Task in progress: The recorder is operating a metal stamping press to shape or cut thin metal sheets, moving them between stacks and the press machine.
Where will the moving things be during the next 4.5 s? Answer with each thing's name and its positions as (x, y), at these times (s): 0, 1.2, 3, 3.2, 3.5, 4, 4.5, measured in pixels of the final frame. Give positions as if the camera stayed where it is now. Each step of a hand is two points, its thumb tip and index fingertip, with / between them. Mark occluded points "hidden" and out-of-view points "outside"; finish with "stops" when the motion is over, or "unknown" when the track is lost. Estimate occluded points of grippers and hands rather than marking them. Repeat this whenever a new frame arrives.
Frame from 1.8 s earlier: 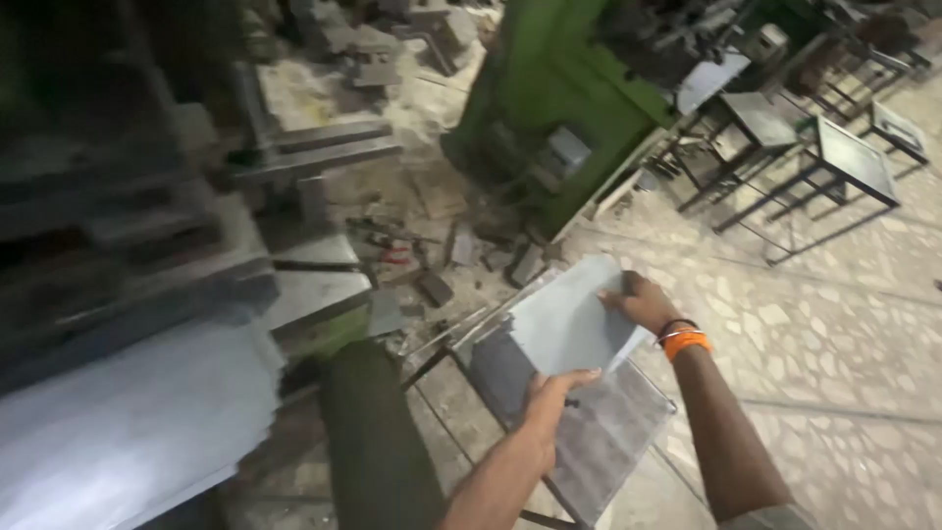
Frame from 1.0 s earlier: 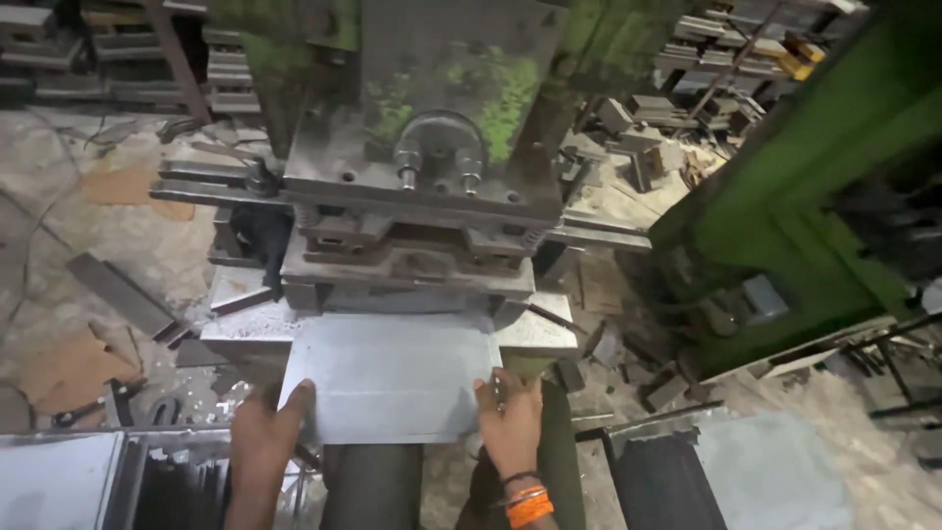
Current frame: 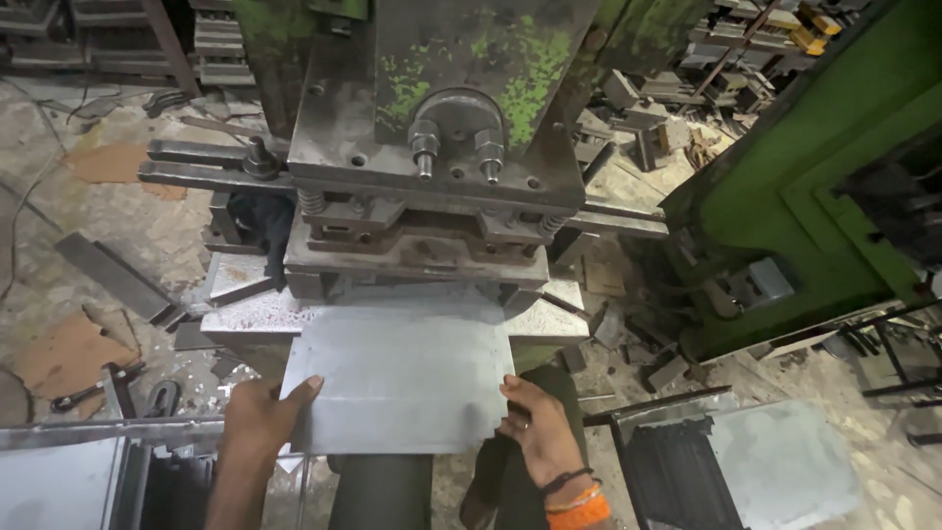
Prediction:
bundle of notched metal sheets: (400, 378) (425, 341) (703, 476) (842, 511) (760, 450) (775, 436) (782, 459)
left hand: (310, 388)/(292, 397) (341, 359)/(337, 344) unknown
right hand: (515, 393)/(501, 381) (507, 362)/(518, 358) (774, 486)/(772, 462) (941, 483)/outside (824, 434)/(848, 432) (804, 422)/(817, 445) (555, 372)/(557, 364)

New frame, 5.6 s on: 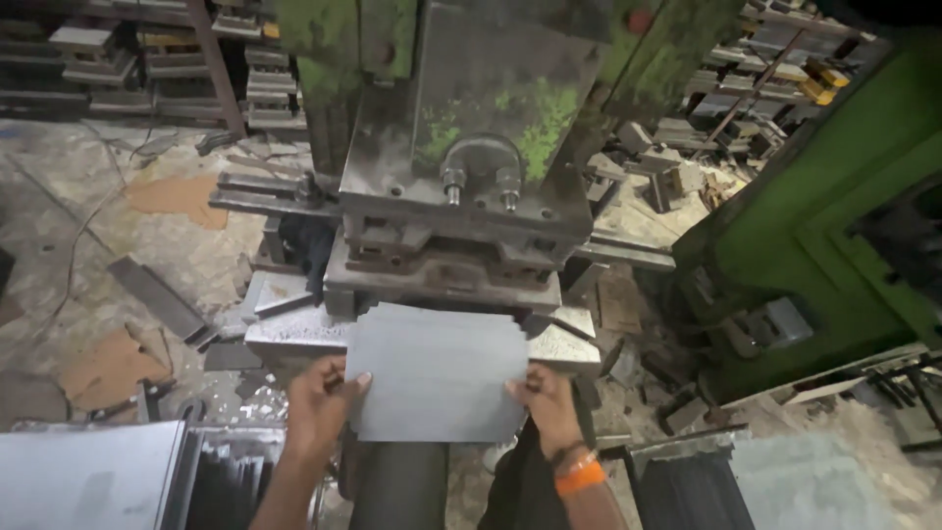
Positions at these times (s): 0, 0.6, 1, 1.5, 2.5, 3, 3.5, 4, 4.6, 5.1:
bundle of notched metal sheets: (439, 374) (454, 325) (452, 326) (601, 400) (795, 504) (812, 495) (832, 496) stops
left hand: (364, 384)/(360, 365) (390, 326)/(372, 305) (395, 331)/(369, 309) (547, 408)/(525, 414) (739, 511)/(741, 446) (760, 524)/(742, 443) (426, 356)/(407, 311) (440, 330)/(433, 325) (432, 340)/(407, 309) (435, 365)/(439, 353)
right hand: (508, 387)/(511, 375) (519, 347)/(533, 329) (514, 340)/(525, 325) (686, 415)/(683, 390) (852, 485)/(866, 498) (859, 478)/(894, 476) (476, 357)/(511, 318) (467, 322)/(477, 323) (467, 331)/(478, 327) (455, 358)/(448, 351)

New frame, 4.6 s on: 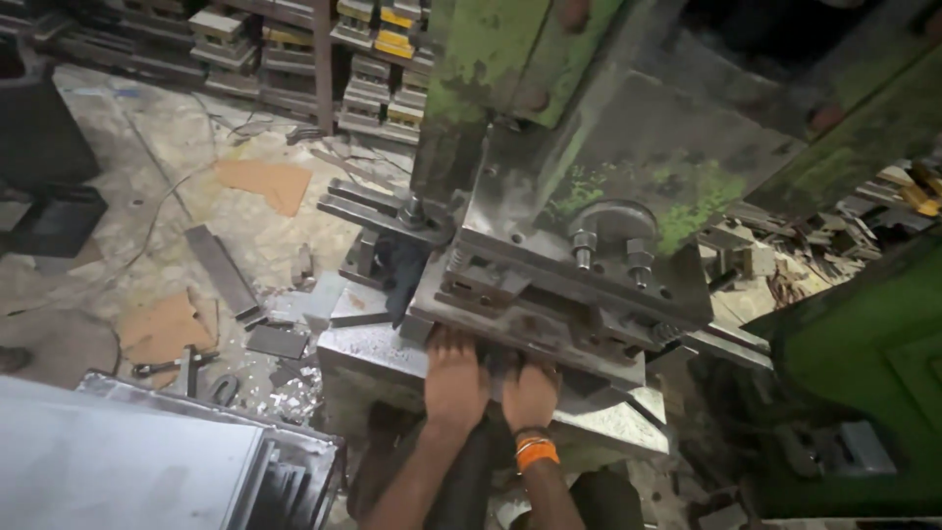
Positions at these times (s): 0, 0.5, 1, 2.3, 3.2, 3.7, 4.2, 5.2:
thin grey metal sheet: (110, 464) (110, 464) (153, 458) (138, 464) (112, 452) (464, 414) (534, 366) (553, 305)
left hand: (480, 371)/(462, 333) (493, 409)/(498, 396) outside outside outside (362, 382)/(352, 365) (424, 350)/(453, 352) (497, 456)/(511, 443)
right hand: (513, 366)/(524, 364) (503, 397)/(497, 387) (241, 487)/(278, 414) (233, 442)/(231, 414) (262, 415)/(277, 391) (472, 519)/(491, 470) (551, 434)/(563, 461) (561, 320)/(545, 327)

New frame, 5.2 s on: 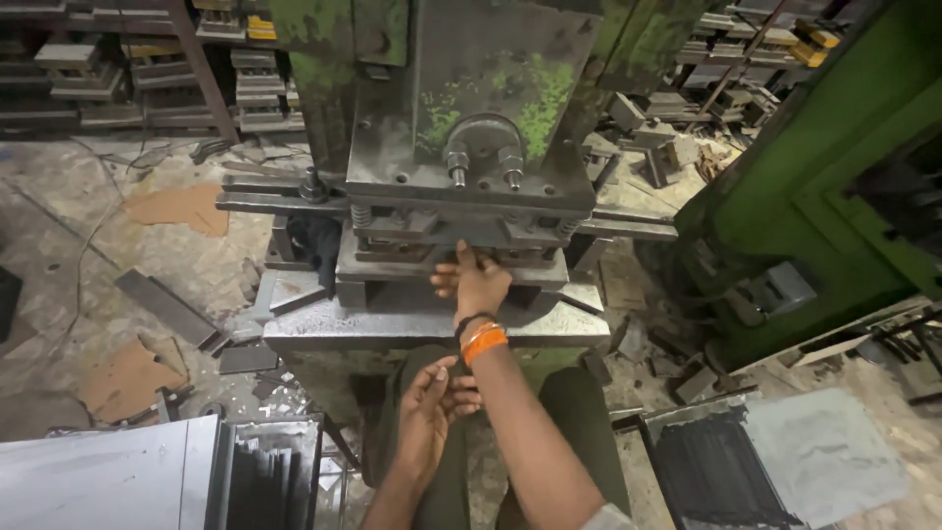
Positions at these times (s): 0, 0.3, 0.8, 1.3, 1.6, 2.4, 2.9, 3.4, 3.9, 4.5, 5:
thin grey metal sheet: (465, 236) (467, 233) (462, 238) (464, 241) (454, 340) (443, 347) stops
thin grey metal sheet: (100, 478) (100, 478) (100, 478) (100, 478) (100, 478) (103, 504) (106, 456) (464, 315) (464, 226) (468, 224) (462, 231)
left hand: (440, 375)/(454, 362) (438, 374)/(452, 361) (423, 368)/(439, 355) (401, 371)/(413, 367) (343, 400)/(356, 390) outside outside (371, 323)/(369, 308) (385, 302)/(397, 300) (439, 346)/(445, 344) (422, 352)/(430, 348)
right hand: (467, 243)/(458, 255) (465, 248)/(457, 256) (465, 249)/(457, 259) (465, 257)/(457, 256) (459, 397)/(454, 402) outside/(191, 496) (265, 505)/(249, 451) (477, 361)/(475, 365) (461, 230)/(450, 245) (468, 241)/(458, 253) (461, 246)/(453, 259)

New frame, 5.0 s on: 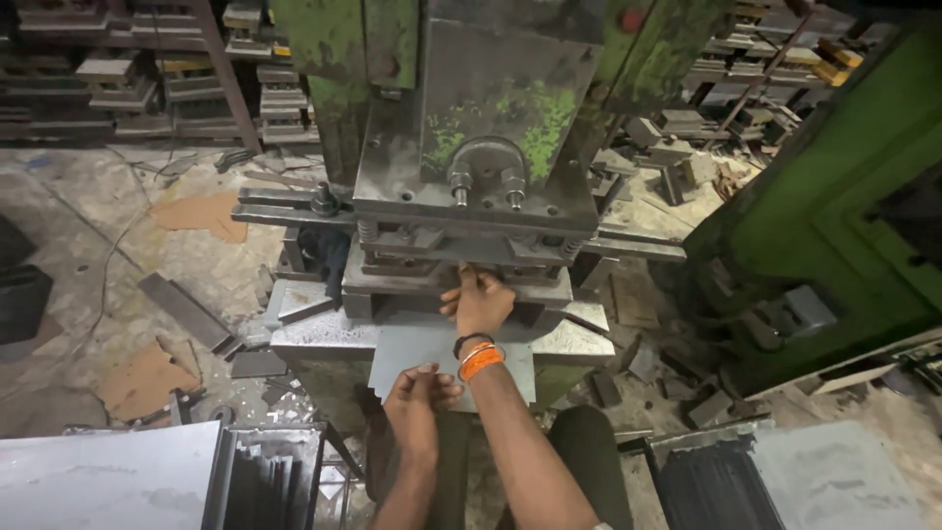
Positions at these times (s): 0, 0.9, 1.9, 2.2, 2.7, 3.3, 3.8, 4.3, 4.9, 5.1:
thin grey metal sheet: (471, 250) (465, 258) (457, 349) (453, 389) (453, 389) (453, 389) (453, 389) (453, 389) hidden hidden
thin grey metal sheet: (103, 480) (103, 480) (448, 358) (469, 303) (475, 249) (479, 252) (473, 253) (485, 253) (447, 351) (439, 381)
left hand: (426, 372)/(434, 368) (264, 362)/(259, 348) (352, 317)/(352, 322) (375, 283)/(379, 296) (410, 320)/(420, 325) (409, 319)/(420, 323) (408, 325)/(416, 331) (407, 328)/(416, 332) (2, 443)/outside outside
right hand: (468, 266)/(460, 279) (473, 267)/(472, 271) (442, 460)/(440, 430) (478, 338)/(482, 344) (471, 267)/(466, 263) (471, 268)/(467, 277) (464, 272)/(459, 279) (486, 262)/(482, 263) (464, 383)/(462, 417) (382, 434)/(374, 434)

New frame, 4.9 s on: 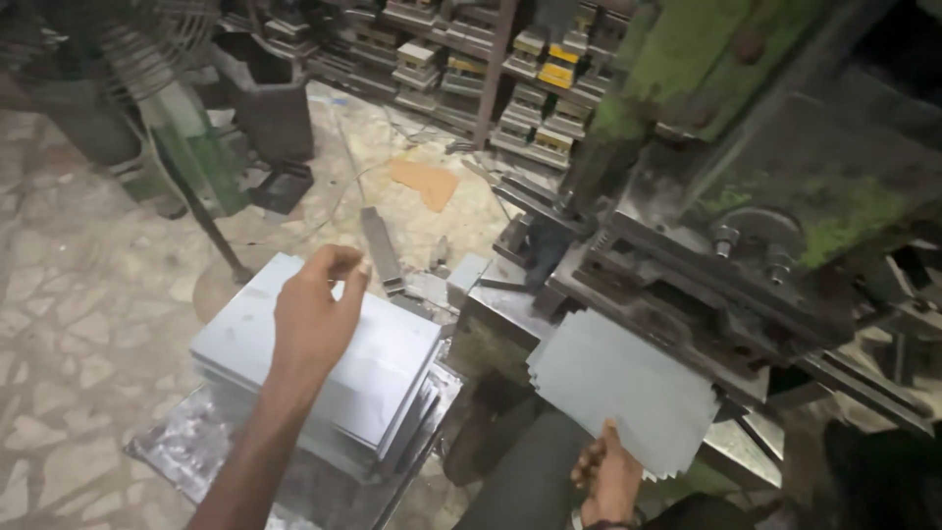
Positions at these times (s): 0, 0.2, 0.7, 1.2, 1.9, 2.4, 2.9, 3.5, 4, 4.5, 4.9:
thin grey metal sheet: (621, 386) (609, 407) (609, 407) (609, 407) (609, 407) (609, 407) (609, 407) (609, 407) hidden hidden hidden
thin grey metal sheet: (324, 346) (324, 346) (415, 380) (629, 368) (661, 305) (678, 306) (670, 306) (671, 307) (626, 397) stops
thin grey metal sheet: hidden hidden (290, 342) (290, 342) (290, 342) (290, 342) (290, 342) (290, 342) (292, 346) (322, 345) (333, 353)
left hand: (359, 276)/(354, 262) (307, 259)/(293, 237) (455, 327)/(399, 283) (560, 338)/(563, 329) (569, 332)/(582, 345) (586, 351)/(596, 359) (573, 350)/(584, 359) (581, 313)/(585, 325) (262, 269)/(212, 305) (268, 236)/(230, 196) (458, 340)/(412, 277)
right hand: (615, 423)/(600, 452) (538, 421)/(530, 417) (482, 419)/(476, 406) (687, 477)/(672, 460) (653, 320)/(648, 316) (668, 318)/(658, 326) (659, 319)/(648, 326) (664, 318)/(658, 316) (618, 453)/(602, 452) (614, 436)/(594, 441) (489, 424)/(463, 425)

